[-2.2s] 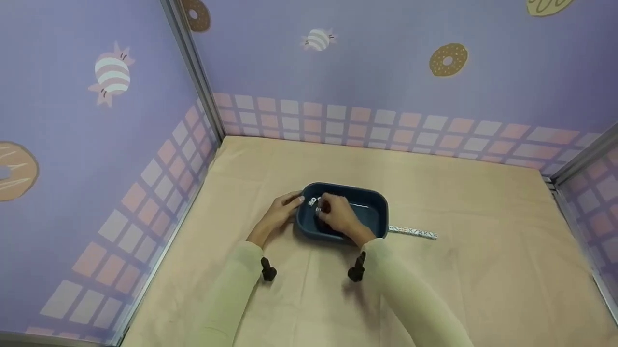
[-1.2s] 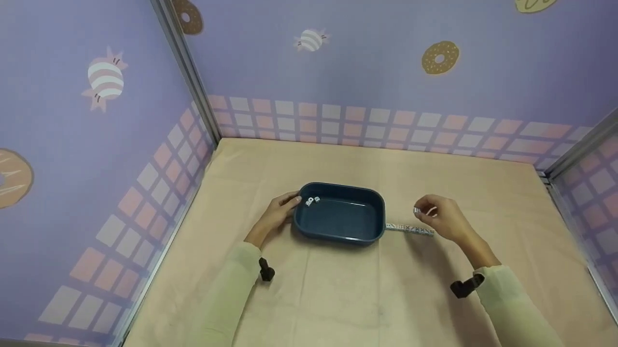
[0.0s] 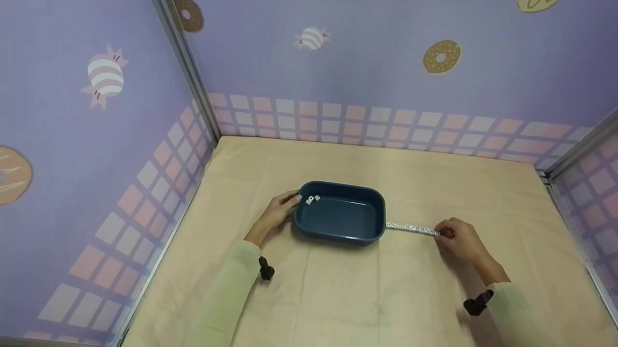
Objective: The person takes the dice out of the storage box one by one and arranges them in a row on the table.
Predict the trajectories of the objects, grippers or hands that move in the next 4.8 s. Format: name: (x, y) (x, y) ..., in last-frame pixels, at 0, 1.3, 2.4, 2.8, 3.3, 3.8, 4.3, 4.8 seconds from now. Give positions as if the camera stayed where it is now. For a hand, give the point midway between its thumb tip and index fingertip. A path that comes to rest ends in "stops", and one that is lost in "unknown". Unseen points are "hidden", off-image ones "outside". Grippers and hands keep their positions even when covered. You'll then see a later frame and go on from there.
small white die: (317, 198) (317, 198) (317, 198) (317, 198) (317, 198) (316, 204) (315, 210) (333, 211)
right hand: (432, 231) (430, 230) (345, 196) (323, 192) (313, 194) (311, 198) (313, 207) (330, 209)

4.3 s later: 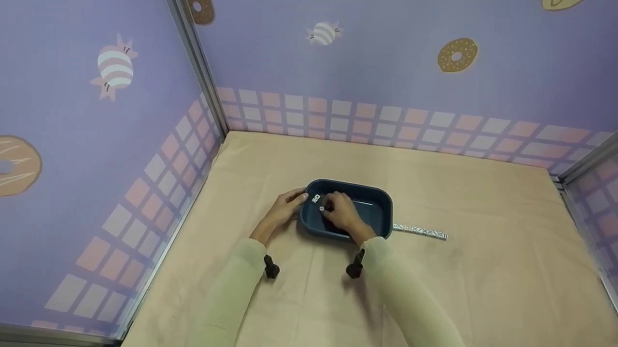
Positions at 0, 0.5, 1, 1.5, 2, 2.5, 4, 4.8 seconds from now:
small white die: (322, 208) (339, 210) (394, 203) (446, 225) (452, 238) (450, 237) hidden (449, 237)
right hand: (319, 206) (336, 208) (388, 201) (439, 221) (447, 235) (445, 234) (429, 217) (439, 233)

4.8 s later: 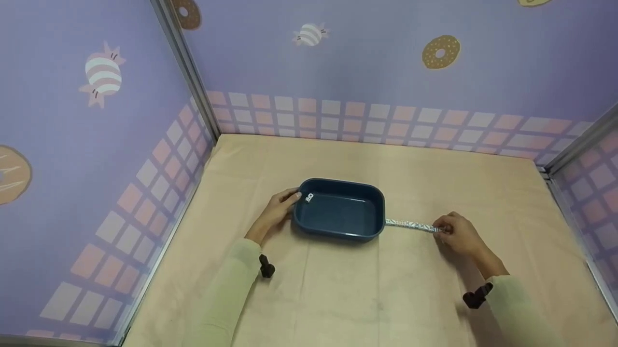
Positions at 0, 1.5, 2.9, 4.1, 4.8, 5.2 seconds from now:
small white die: (311, 196) (311, 196) (311, 196) hidden (313, 198) (343, 198)
right hand: (431, 227) (433, 225) (317, 185) (307, 197) (310, 196) (339, 196)

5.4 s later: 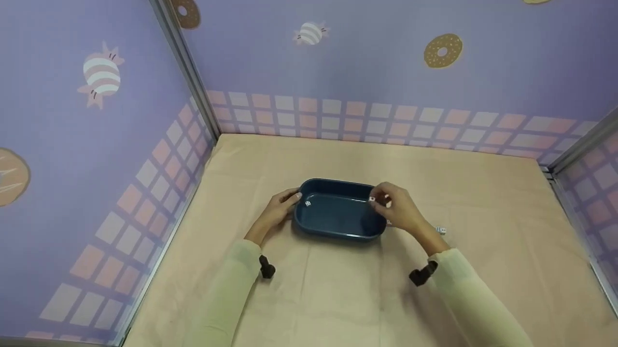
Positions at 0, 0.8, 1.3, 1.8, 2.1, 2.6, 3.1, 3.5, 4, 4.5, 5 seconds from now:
small white die: (372, 200) (451, 225) (449, 231) stops
right hand: (368, 197) (447, 222) (444, 229) (441, 229) (441, 229) (436, 218) (384, 199) (347, 191) (318, 187) (304, 195) (301, 204)

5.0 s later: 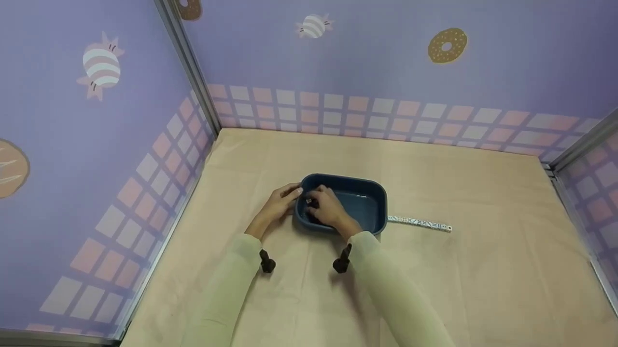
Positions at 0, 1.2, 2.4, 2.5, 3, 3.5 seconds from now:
small white die: (308, 200) (385, 196) (455, 228) stops
right hand: (302, 199) (380, 192) (449, 226) stops

